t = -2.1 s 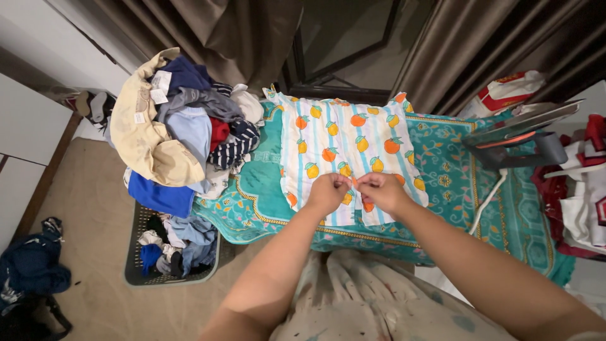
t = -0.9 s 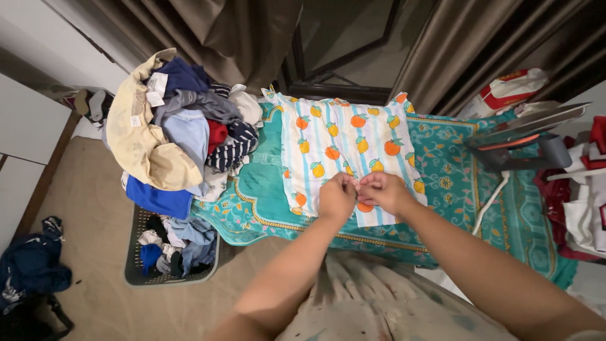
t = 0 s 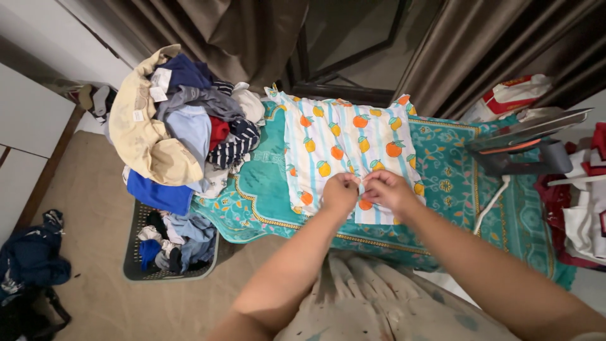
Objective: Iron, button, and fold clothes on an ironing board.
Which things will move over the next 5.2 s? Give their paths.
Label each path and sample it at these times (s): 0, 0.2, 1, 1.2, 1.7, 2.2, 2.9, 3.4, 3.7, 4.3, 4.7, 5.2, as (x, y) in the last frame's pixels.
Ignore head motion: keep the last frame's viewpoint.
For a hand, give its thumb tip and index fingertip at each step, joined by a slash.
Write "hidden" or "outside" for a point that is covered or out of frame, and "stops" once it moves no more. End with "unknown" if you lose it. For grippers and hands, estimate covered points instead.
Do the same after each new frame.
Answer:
striped fruit-print shirt: (350, 152) (351, 150) (347, 147) (341, 154) (340, 206) (339, 189) (339, 180) (337, 173) (337, 181) (339, 187) stops
left hand: (354, 182)/(354, 179) (344, 178)/(338, 161) (281, 192)/(280, 181) (265, 197)/(277, 179) (286, 262)/(280, 246) (243, 171)/(243, 151) (292, 121)/(288, 123) (297, 131)/(292, 119) (319, 146)/(324, 143) (328, 151)/(327, 151) stops
right hand: (369, 181)/(365, 180) (387, 171)/(389, 166) (430, 190)/(419, 179) (438, 182)/(430, 173) (415, 274)/(413, 263) (415, 156)/(419, 148) (360, 111)/(365, 114) (356, 122)/(365, 110) (325, 156)/(338, 148) (335, 151)/(336, 151) (333, 148)/(336, 148) (334, 146)/(332, 147)

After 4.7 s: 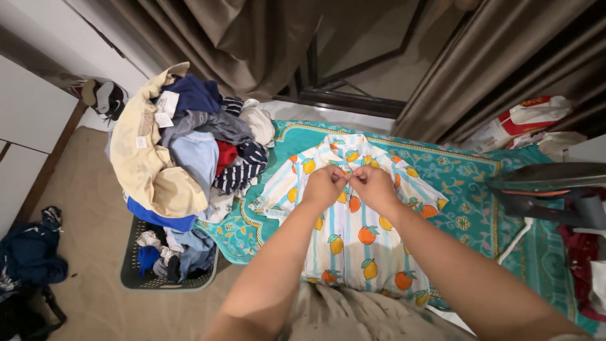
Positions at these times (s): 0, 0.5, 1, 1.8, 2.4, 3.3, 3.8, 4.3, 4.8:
striped fruit-print shirt: (352, 220) (352, 220) (350, 221) (350, 217) (349, 217) (356, 221) (367, 193) (544, 112) (373, 195)
left hand: (344, 180)/(342, 178) (342, 180)/(342, 178) (341, 180)/(341, 177) (337, 173)/(341, 172) (340, 173)/(330, 166) (272, 146)/(273, 146) (251, 92)/(246, 85) (325, 14)/(329, 9) (283, 150)/(289, 146)
right hand: (351, 179)/(354, 178) (352, 178)/(350, 178) (346, 182)/(348, 179) (345, 178)/(347, 176) (350, 174)/(347, 174) (448, 151)/(451, 150) (559, 122)/(551, 121) outside (363, 278)/(364, 262)

